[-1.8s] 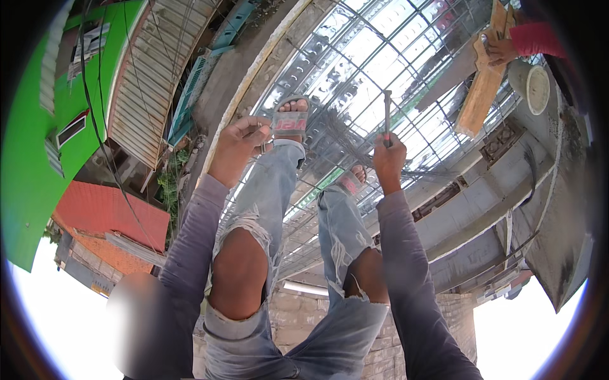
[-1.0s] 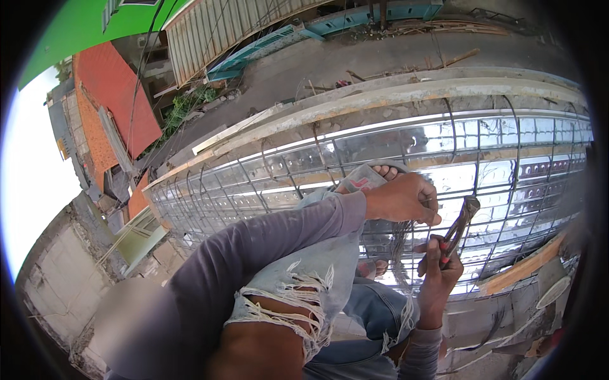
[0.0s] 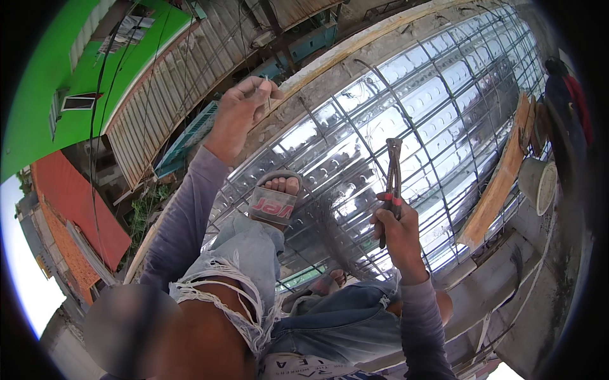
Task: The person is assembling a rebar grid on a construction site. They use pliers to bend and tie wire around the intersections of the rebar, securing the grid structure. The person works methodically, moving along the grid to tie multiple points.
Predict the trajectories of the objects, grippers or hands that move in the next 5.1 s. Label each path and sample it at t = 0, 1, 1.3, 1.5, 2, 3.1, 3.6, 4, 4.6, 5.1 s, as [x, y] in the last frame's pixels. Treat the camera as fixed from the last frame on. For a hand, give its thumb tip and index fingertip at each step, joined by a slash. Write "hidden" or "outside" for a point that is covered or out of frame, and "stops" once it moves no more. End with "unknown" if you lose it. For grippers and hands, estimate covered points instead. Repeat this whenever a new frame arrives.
metal pliers with red-banded handles: [393, 180] [382, 232] [372, 216] [365, 204] [345, 174] [322, 36] [317, 35] [312, 39] [308, 43] [320, 45]
small metal nail: [267, 97] [325, 53] [314, 52] [305, 45] [305, 55] hidden hidden hidden hidden hidden
left hand: [268, 84]/[278, 85] [325, 50]/[324, 52] [306, 43]/[306, 50] [311, 48]/[311, 51] [310, 55]/[311, 59] [333, 61]/[332, 68] [329, 63]/[323, 70] [329, 65]/[324, 73] [331, 73]/[325, 76] [337, 71]/[327, 75]
right hand: [381, 210]/[377, 199] [369, 257]/[372, 249] [348, 245]/[350, 238] [352, 236]/[353, 230] [352, 215]/[351, 210] [342, 28]/[342, 24] [337, 29]/[337, 24] [325, 27]/[327, 23] [318, 31]/[319, 26] [328, 31]/[329, 25]

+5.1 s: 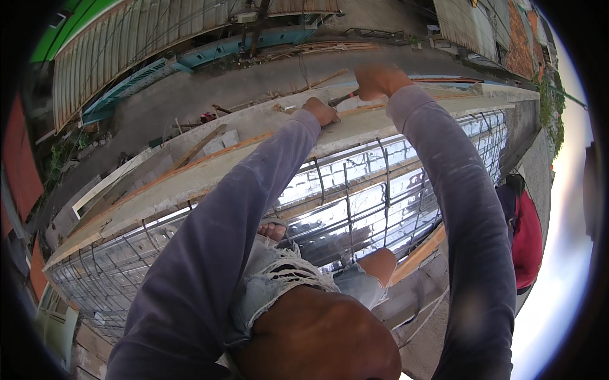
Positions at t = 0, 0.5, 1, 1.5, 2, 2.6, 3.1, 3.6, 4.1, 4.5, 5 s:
metal pliers with red-banded handles: [346, 97] [340, 98] [347, 78] [357, 41] [354, 45] [371, 75] [388, 230] [377, 236] stops
left hand: [338, 118]/[323, 114] [328, 155]/[319, 136] [328, 156]/[321, 138] [327, 155]/[319, 136] [328, 157]/[320, 138] [328, 154]/[320, 132] [326, 149]/[309, 122] [315, 105]/[297, 95] [384, 221]/[379, 211] [384, 197]/[373, 198] [341, 266]/[336, 256]
right hand: [365, 92]/[365, 83] [358, 87]/[359, 78] [362, 78]/[363, 73] [366, 72]/[373, 64] [367, 74]/[373, 66] [384, 112]/[385, 98] [374, 244]/[374, 244] [357, 251]/[356, 248] [359, 262]/[353, 255] [354, 270]/[347, 261] [381, 292]/[380, 287]

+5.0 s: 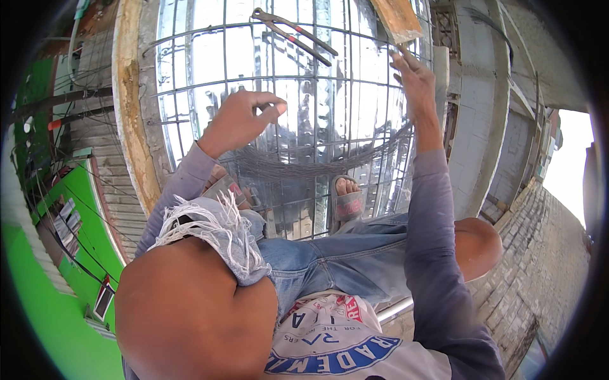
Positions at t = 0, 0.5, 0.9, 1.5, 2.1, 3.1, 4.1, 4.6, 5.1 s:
bundle of dark tie wire: [328, 166] [338, 166] [327, 161] [320, 161] [364, 106] [324, 98] [312, 98] [254, 94] [254, 94]
single strand of tie wire: hidden hidden hidden hidden hidden hidden hidden [146, 8] [170, 31]
left hand: [283, 110]/[281, 107] [295, 155]/[294, 150] [284, 163]/[279, 161] [282, 171]/[281, 165] [270, 86]/[271, 74] [271, 94]/[262, 90] unknown
right hand: [396, 56]/[396, 53] [373, 164]/[371, 157] [369, 162]/[362, 155] [364, 164]/[366, 152] [417, 137]/[428, 128] [366, 101]/[370, 96] [370, 103]/[363, 91] unknown

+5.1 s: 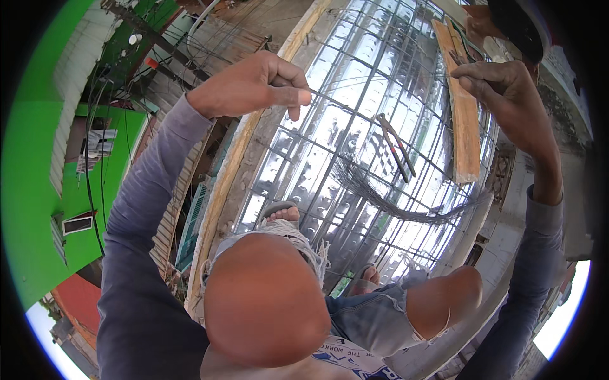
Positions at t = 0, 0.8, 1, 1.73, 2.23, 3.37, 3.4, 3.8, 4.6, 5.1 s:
single strand of tie wire: [366, 116] [282, 118] [260, 118] [286, 159] [273, 155] [253, 110] [252, 109] [262, 92] [252, 107] [266, 86]
left hand: [311, 97]/[299, 107] [222, 161]/[231, 171] [207, 173]/[216, 182] [282, 138]/[290, 145] [270, 150]/[275, 152] [256, 138]/[256, 141] [257, 138]/[256, 142] [255, 91]/[261, 97] [255, 134]/[259, 132] [273, 84]/[274, 92]
right hand: [464, 82]/[457, 73] [360, 49]/[356, 49] [338, 53]/[329, 51] [272, 174]/[286, 187] [271, 159]/[277, 156] [268, 98]/[268, 91] [269, 99]/[269, 93] [268, 91]/[274, 86] [263, 96]/[266, 89] [266, 88]/[270, 82]

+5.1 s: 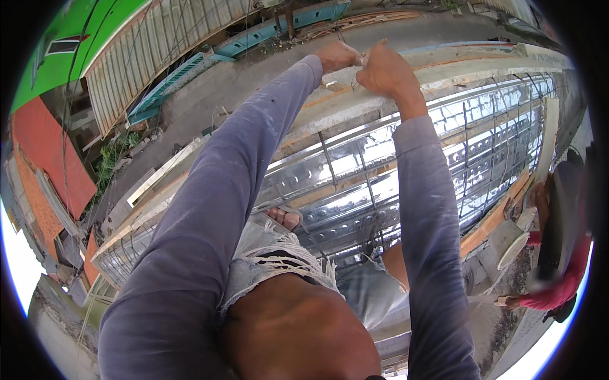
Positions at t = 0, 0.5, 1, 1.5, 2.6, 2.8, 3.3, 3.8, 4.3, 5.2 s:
single strand of tie wire: [360, 61] [330, 72] [339, 85] [360, 60] [347, 58] [353, 65] [360, 79] [380, 74] [388, 68] [401, 109]
left hand: [365, 62]/[355, 66] [309, 93]/[304, 93] [318, 97]/[317, 95] [352, 57]/[344, 69] [355, 77]/[352, 71] [350, 71]/[344, 73] [355, 89]/[353, 79] [362, 91]/[358, 83] [351, 72]/[351, 74] [366, 80]/[356, 83]
right hand: [365, 73]/[373, 68] [355, 69]/[362, 63] [356, 79]/[362, 65] [350, 66]/[360, 65] [352, 59]/[369, 50] [360, 63]/[371, 64] [363, 64]/[370, 75] [375, 46]/[381, 44] [409, 60]/[413, 61] [403, 194]/[400, 186]

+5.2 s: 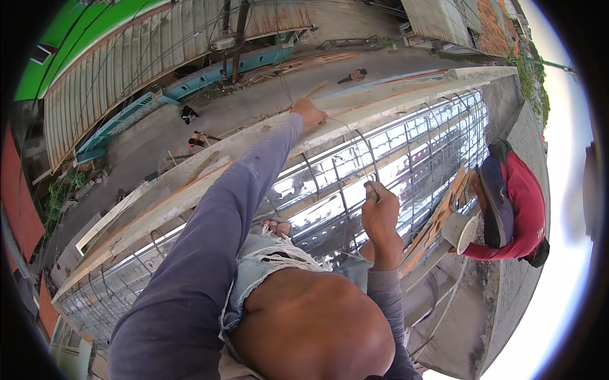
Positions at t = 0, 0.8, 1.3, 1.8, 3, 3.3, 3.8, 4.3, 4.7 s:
metal pliers with red-banded handles: [380, 223] [380, 223] [380, 223] [380, 223] [377, 216] [386, 207] [403, 219] stops
bundle of dark tie wire: [342, 233] [342, 233] [342, 233] [341, 269] [325, 295] stops
single strand of tie wire: [352, 138] [369, 169] [367, 181] [369, 163] hidden hidden [348, 200] [307, 185] [315, 166]
left hand: [326, 115]/[317, 118] [334, 136]/[328, 115] [320, 128]/[322, 111] [322, 127]/[324, 114] [354, 188]/[346, 179] [359, 200]/[349, 192] [362, 209]/[354, 202] [318, 202]/[307, 197] [329, 178]/[324, 171]
right hand: [370, 189]/[366, 186] [414, 229]/[409, 228] [412, 249]/[412, 240] [340, 277]/[345, 272] [371, 231]/[378, 227] [378, 224]/[385, 219] [365, 223]/[365, 215] [334, 206]/[339, 197] [330, 198]/[332, 195]

